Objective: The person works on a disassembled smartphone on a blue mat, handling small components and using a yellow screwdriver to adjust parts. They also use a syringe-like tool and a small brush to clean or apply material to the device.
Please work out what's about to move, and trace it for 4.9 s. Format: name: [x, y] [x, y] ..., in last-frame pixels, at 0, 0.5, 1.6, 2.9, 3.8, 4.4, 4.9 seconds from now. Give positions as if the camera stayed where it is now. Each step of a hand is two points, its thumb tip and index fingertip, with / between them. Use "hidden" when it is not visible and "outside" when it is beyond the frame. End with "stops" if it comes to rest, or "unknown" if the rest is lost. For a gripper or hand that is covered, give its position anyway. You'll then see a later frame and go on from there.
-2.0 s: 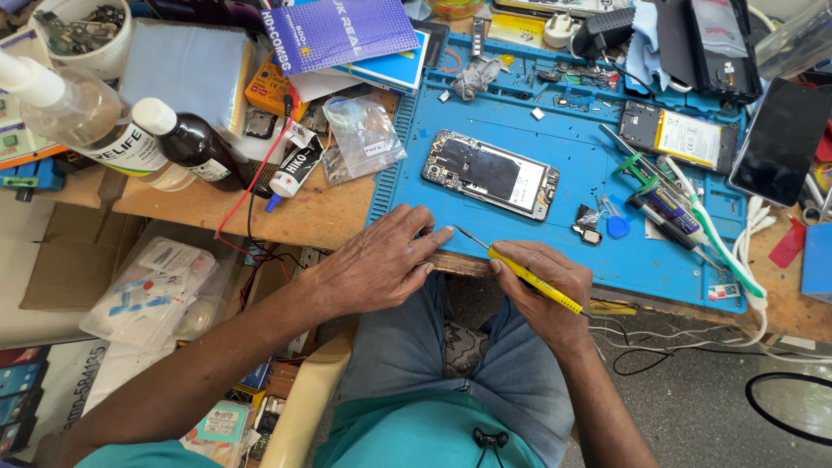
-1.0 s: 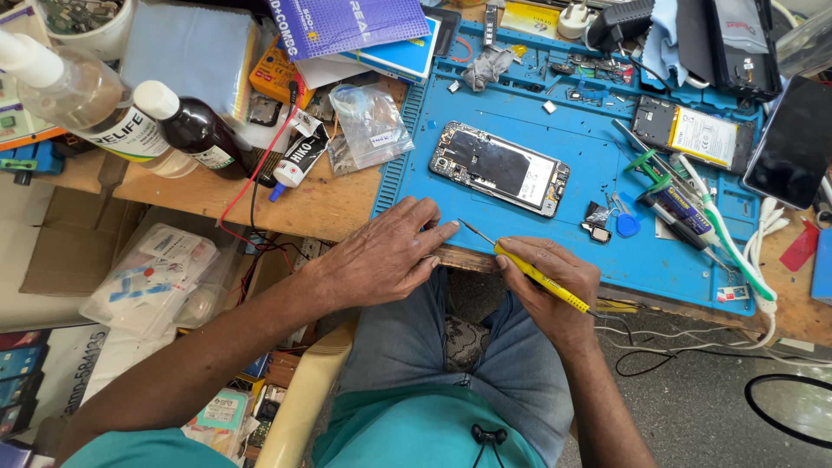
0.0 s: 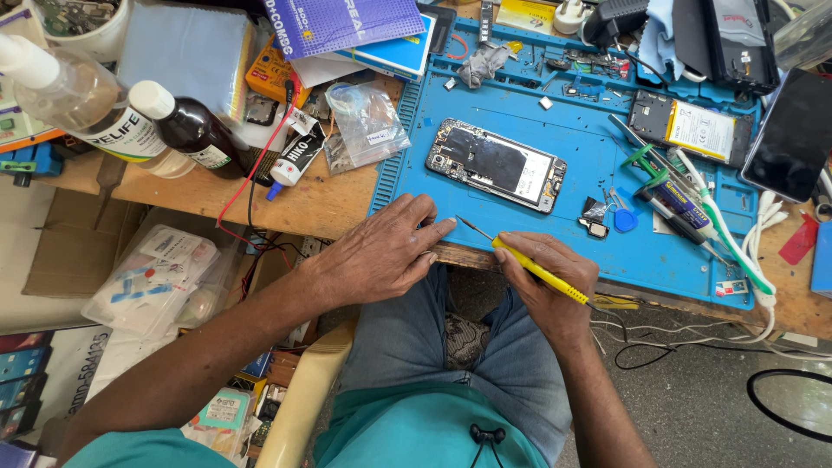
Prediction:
yellow-handled soldering iron: [529, 264] [527, 265] [574, 281] [626, 334] [760, 357] outside [831, 170]
small solder wire spool: hidden hidden [485, 271] [514, 331] [470, 252] [454, 216] [463, 213]
left hand: [430, 261]/[450, 222] [429, 259]/[450, 222] [479, 262]/[504, 239] [538, 330]/[552, 309] [514, 246]/[505, 240] [497, 206]/[487, 199] [502, 209]/[495, 201]
right hand: [501, 251]/[506, 233] [500, 253]/[505, 235] [525, 282]/[556, 237] [565, 327]/[619, 291] [699, 317]/[767, 301] outside outside

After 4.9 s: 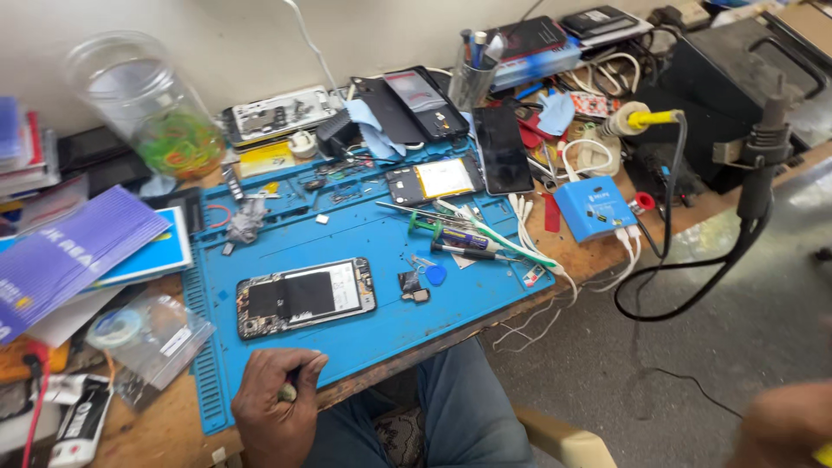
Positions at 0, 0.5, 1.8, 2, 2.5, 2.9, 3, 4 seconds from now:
yellow-handled soldering iron: [512, 198] [476, 182] [465, 191] [460, 191] [452, 191] [456, 187] [455, 185] [466, 340]
small solder wire spool: [287, 389] [295, 397] [305, 393] [304, 395] [305, 392] [305, 390] [305, 390] [309, 407]
small white and yellow flux tube: [455, 211] [455, 211] hidden hidden hidden hidden hidden [417, 325]
left hand: [323, 356]/[311, 357] [328, 360]/[319, 362] [337, 360]/[327, 360] [338, 360]/[327, 360] [339, 359]/[329, 360] [339, 357]/[329, 357] [339, 356]/[329, 357] [342, 368]/[327, 376]
right hand: [737, 345]/[784, 322] [469, 202]/[455, 175] [469, 196]/[442, 186] [465, 196]/[439, 188] [456, 195]/[438, 191] [462, 195]/[441, 192] [463, 194]/[441, 191] [461, 349]/[446, 339]

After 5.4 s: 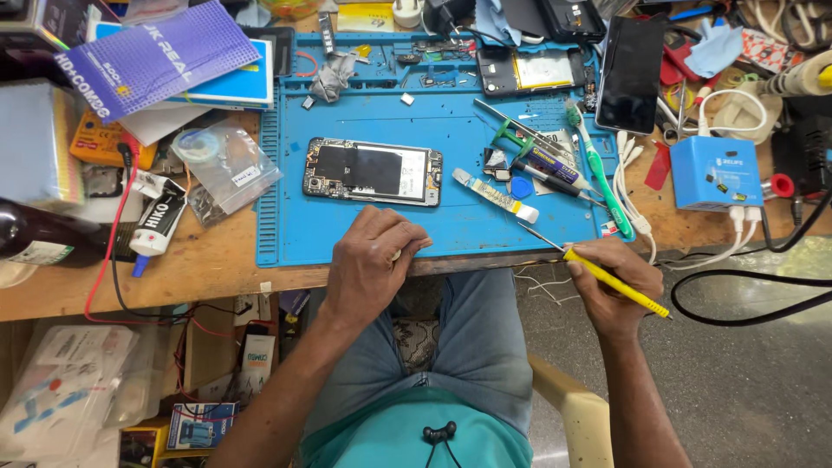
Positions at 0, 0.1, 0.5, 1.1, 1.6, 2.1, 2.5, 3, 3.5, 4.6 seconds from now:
yellow-handled soldering iron: [598, 272] [599, 271] [590, 267] [586, 268] [587, 267] [595, 274] [542, 240] [522, 214] [508, 226] [472, 228]
small solder wire spool: [394, 256] [398, 255] [401, 254] [400, 254] [399, 255] [397, 254] hidden hidden hidden [358, 207]
left hand: [425, 241]/[420, 235] [425, 241]/[422, 235] [425, 241]/[424, 234] [425, 241]/[422, 235] [425, 242]/[421, 238] [427, 237]/[418, 234] [431, 206]/[421, 203] [369, 143]/[366, 137] [362, 154]/[356, 155] [381, 197]/[373, 189]
right hand: [572, 257]/[578, 250] [572, 254]/[577, 247] [563, 254]/[570, 243] [558, 255]/[564, 244] [558, 256]/[566, 245] [567, 258]/[572, 251] [513, 226]/[522, 211] [488, 193]/[489, 174] [488, 208]/[495, 188] [449, 204]/[453, 194]

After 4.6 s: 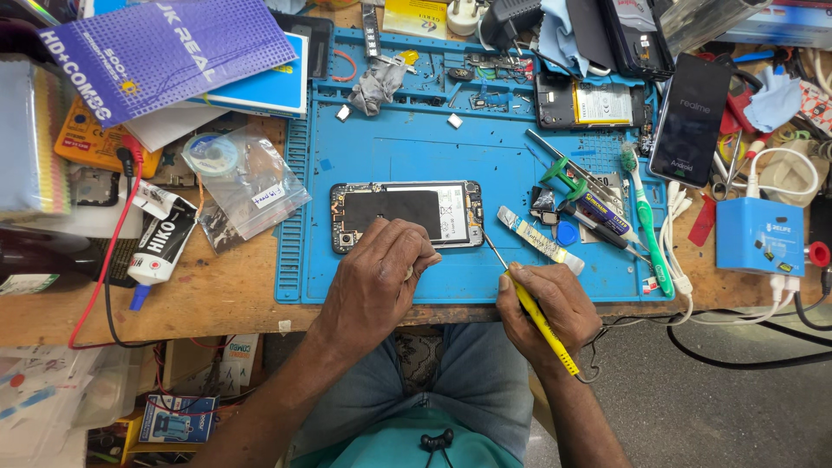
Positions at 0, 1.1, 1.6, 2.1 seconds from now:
yellow-handled soldering iron: [532, 308] [571, 313] [645, 364] [635, 361]
left hand: [433, 262]/[427, 256] [437, 264]/[430, 260] [446, 269]/[438, 267] [448, 272]/[442, 269]
right hand: [505, 273]/[514, 267] [546, 280]/[556, 273] [623, 336]/[626, 329] [610, 333]/[617, 325]

